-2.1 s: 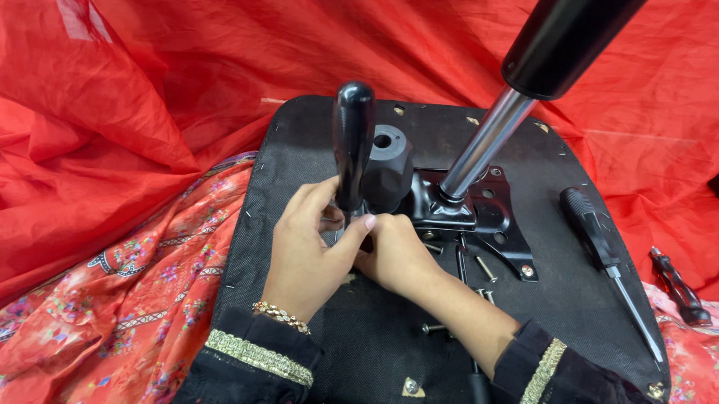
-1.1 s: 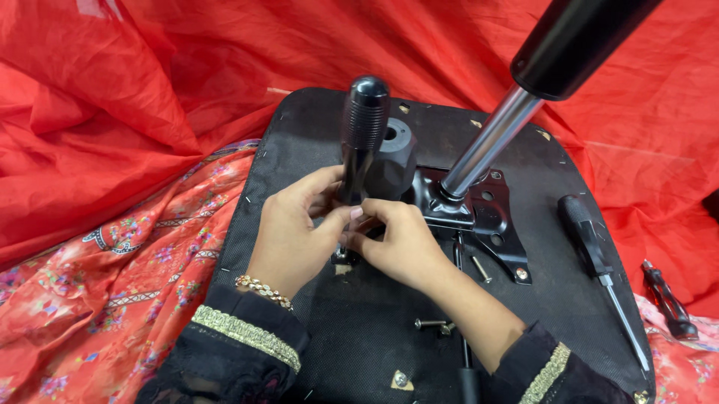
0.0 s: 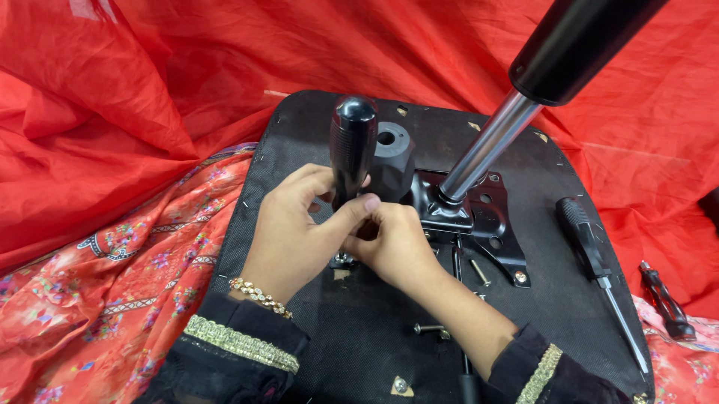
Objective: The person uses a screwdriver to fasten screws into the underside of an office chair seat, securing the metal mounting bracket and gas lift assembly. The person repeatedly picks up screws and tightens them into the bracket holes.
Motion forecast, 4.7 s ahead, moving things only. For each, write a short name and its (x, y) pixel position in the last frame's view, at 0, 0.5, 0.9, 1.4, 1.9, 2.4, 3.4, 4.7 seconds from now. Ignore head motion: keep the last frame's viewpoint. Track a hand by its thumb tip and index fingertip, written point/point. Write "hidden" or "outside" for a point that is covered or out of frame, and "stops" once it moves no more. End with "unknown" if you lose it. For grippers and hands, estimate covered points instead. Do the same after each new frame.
Phillips screwdriver with black ribbed handle: (347, 189) (354, 186) (349, 179) (367, 181) (364, 180) (373, 184) (398, 193) (591, 258)
silver screw: (340, 259) (341, 259) (339, 257) (339, 257) (336, 255) (334, 256) (332, 256) (302, 253)
left hand: (371, 205)/(360, 179) (362, 196)/(350, 167) (366, 191)/(349, 171) (366, 198)/(357, 165) (379, 191)/(362, 149) (369, 198)/(372, 156) (328, 261)/(328, 251) (289, 258)/(280, 249)
right hand: (342, 239)/(353, 230) (344, 232)/(346, 226) (338, 232)/(349, 231) (351, 220)/(340, 189) (343, 229)/(337, 189) (349, 218)/(355, 185) (368, 194)/(377, 193) (616, 231)/(572, 244)

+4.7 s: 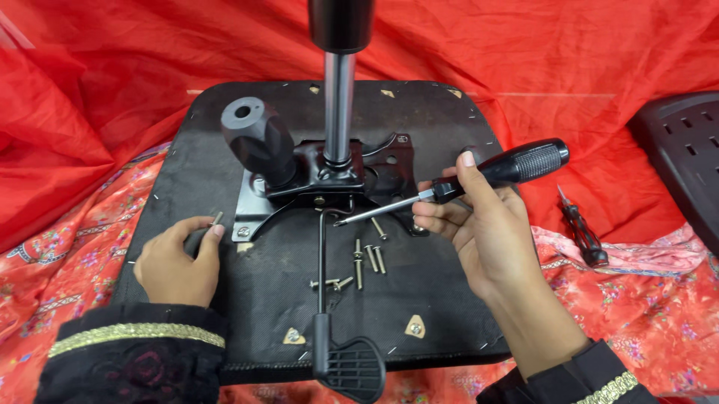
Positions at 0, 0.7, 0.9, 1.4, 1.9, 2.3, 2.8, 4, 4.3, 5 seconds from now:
Phillips screwdriver with black ribbed handle: (461, 185) (536, 152) (553, 140) (550, 126) (535, 121) (519, 102) (481, 70) (423, 50) (419, 49) (409, 48)
silver screw: (217, 220) (382, 165) (407, 143) (396, 130) (401, 132) (403, 129) (403, 124) (408, 116) (413, 115) (408, 120)
left hand: (217, 228)/(209, 221) (377, 177)/(374, 159) (408, 150)/(406, 137) (399, 133)/(395, 124) (400, 128)/(401, 121) (404, 128)/(398, 123) (405, 126)/(400, 123) (407, 122)/(399, 111) (412, 119)/(404, 99) (415, 125)/(399, 122)
right hand: (472, 156)/(447, 176) (552, 125)/(526, 143) (569, 114)/(539, 136) (559, 105)/(539, 122) (539, 101)/(521, 120) (512, 99)/(509, 98) (470, 70)/(470, 67) (411, 66)/(412, 45) (407, 68)/(411, 47) (399, 70)/(399, 50)

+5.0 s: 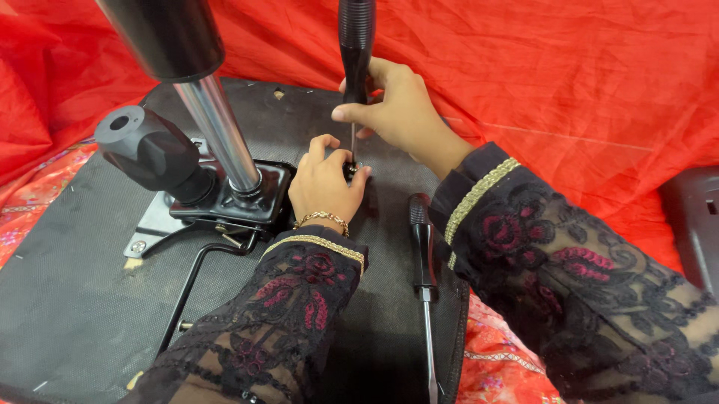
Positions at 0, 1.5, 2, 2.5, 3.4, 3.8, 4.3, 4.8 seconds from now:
left hand: (367, 172)/(349, 166) (334, 166)/(341, 141) (368, 97)/(358, 76) (365, 90)/(360, 77) (374, 97)/(354, 89) (368, 92)/(343, 77) (372, 99)/(347, 79) (378, 101)/(357, 78)
right hand: (338, 113)/(346, 88) (347, 123)/(359, 109) (345, 129)/(347, 115) (360, 139)/(355, 131) (357, 141)/(360, 130) (355, 142)/(359, 134) (357, 145)/(358, 138) (361, 141)/(362, 140)

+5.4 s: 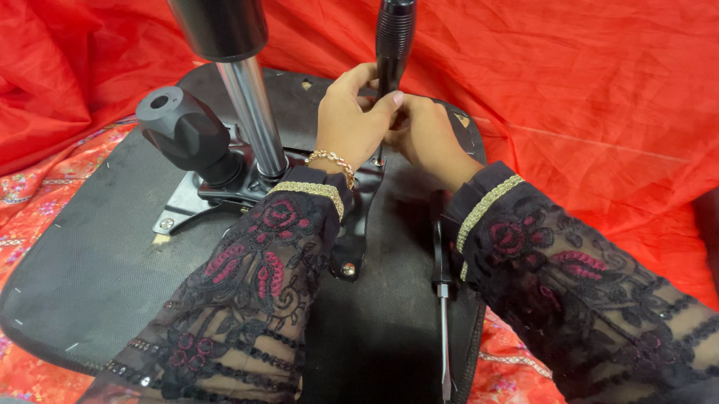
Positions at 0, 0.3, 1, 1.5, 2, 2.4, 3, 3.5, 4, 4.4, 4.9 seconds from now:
Phillips screwdriver with black ribbed handle: (389, 83) (379, 84) (384, 89) (386, 86) (388, 86) (390, 88) (408, 96) (399, 97) (410, 98) (409, 96) (417, 99)
left hand: (396, 97)/(387, 73) (390, 91)/(373, 67) (397, 106)/(390, 81) (398, 111)/(386, 81) (399, 108)/(386, 84) (394, 106)/(385, 81) (381, 109)/(384, 103) (375, 175)/(375, 171) (370, 173)/(374, 164) stops
right hand: (383, 128)/(385, 118) (380, 138)/(384, 137) (384, 137)/(387, 138) (384, 136)/(386, 133) (384, 142)/(384, 139) (380, 141)/(378, 128) (384, 139)/(386, 136) (379, 141)/(385, 137) (379, 144)/(389, 141) (388, 136)/(381, 132) (383, 136)/(394, 139)

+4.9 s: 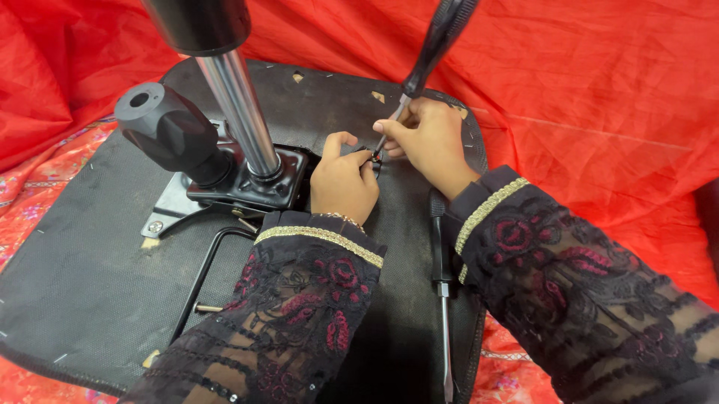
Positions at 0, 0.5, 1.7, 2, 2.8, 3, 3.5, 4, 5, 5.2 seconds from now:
Phillips screwdriver with black ribbed handle: (415, 84) (448, 95) (422, 267) (425, 271) (430, 269) (430, 269) (433, 272) (426, 268) (319, 245) (272, 242)
left hand: (367, 163)/(370, 154) (362, 159)/(364, 153) (240, 368)/(207, 320) (239, 353)/(193, 312) (258, 297)/(268, 282) (261, 294)/(266, 284) (270, 300)/(265, 299) (246, 313)/(252, 301) (110, 258)/(129, 245) (104, 251)/(120, 238)
right hand: (379, 124)/(391, 127) (395, 128)/(401, 138) (371, 306)/(366, 301) (372, 310)/(365, 305) (375, 307)/(372, 302) (375, 309)/(372, 302) (379, 306)/(375, 304) (372, 303)/(368, 301) (269, 250)/(260, 260) (219, 255)/(217, 266)

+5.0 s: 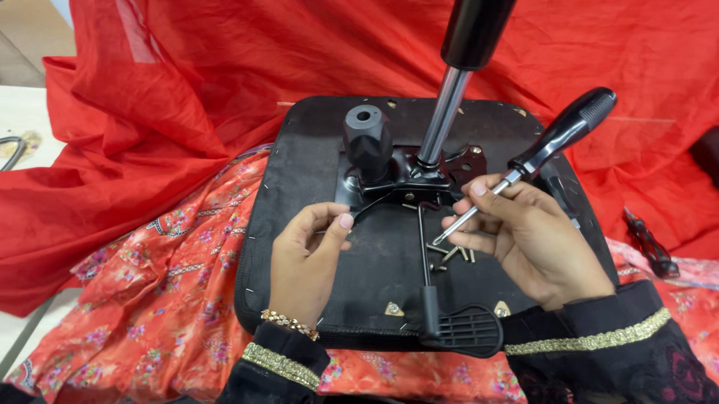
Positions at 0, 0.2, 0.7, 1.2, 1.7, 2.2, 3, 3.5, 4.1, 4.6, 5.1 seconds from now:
Phillips screwdriver with black ribbed handle: (526, 165) (499, 166) (430, 182) (378, 174) (354, 134) (353, 66) (347, 47) (358, 60) (354, 64) (350, 62) (347, 68)
silver screw: hidden (334, 228) (289, 196) (297, 175) (318, 150) (338, 140) (338, 136) (340, 137) (332, 134) stops
left hand: (346, 216)/(347, 210) (329, 217)/(330, 210) (297, 203)/(293, 184) (301, 180)/(305, 167) (319, 153)/(319, 144) (338, 143)/(337, 138) (341, 142)/(337, 136) (339, 142)/(338, 130) (340, 142)/(336, 135) stops
right hand: (479, 181)/(468, 193) (450, 188)/(440, 201) (380, 232)/(379, 221) (339, 216)/(342, 212) (318, 165)/(321, 165) (320, 97)/(323, 101) (328, 86)/(331, 85) (336, 83)/(351, 68) (336, 84)/(345, 72) (336, 71)/(340, 72) (323, 81)/(344, 70)

